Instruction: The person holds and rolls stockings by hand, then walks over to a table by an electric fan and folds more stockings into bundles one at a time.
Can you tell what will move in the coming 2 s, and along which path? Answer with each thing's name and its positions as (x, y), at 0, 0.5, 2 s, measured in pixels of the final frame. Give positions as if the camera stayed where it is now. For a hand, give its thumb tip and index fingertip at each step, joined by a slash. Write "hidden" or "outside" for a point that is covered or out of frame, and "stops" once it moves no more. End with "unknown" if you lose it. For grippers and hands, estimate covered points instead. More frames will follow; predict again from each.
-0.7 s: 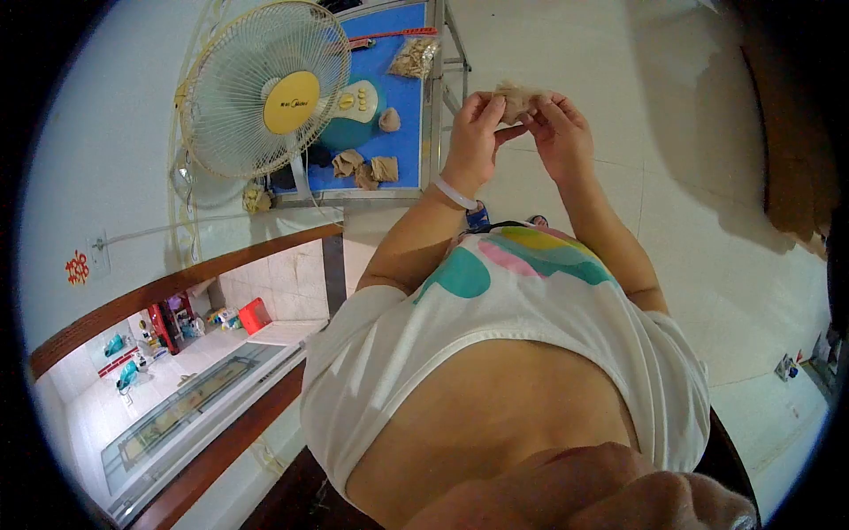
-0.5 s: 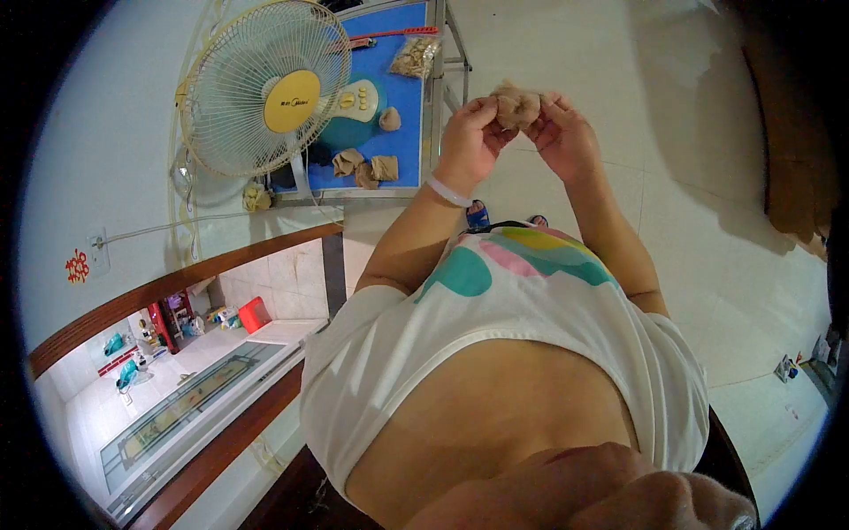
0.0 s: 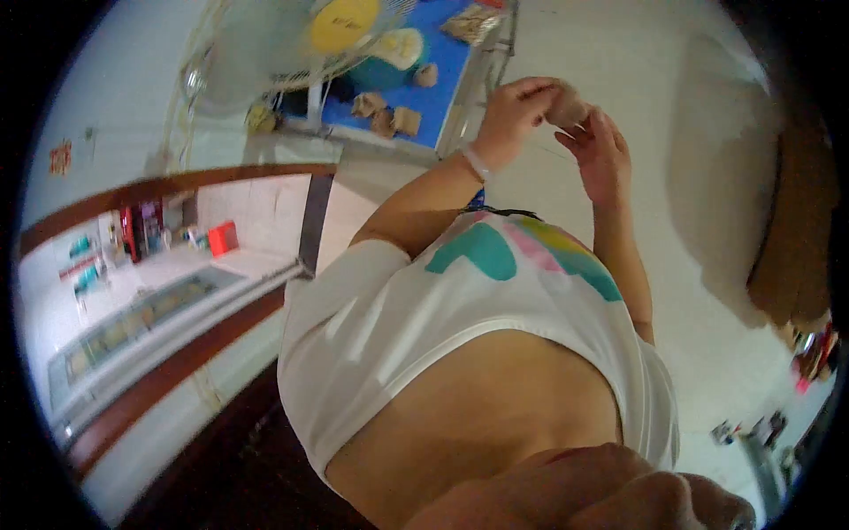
rolled beige stocking: (565, 106) (507, 136) hidden
bunch of folded tan stockings: (386, 117) (371, 116) (411, 77)
left hand: (556, 102)/(558, 95) (411, 118)/(404, 119) (400, 85)/(408, 86)
right hand: (597, 114)/(581, 107) (514, 126)/(511, 128) (435, 93)/(432, 98)

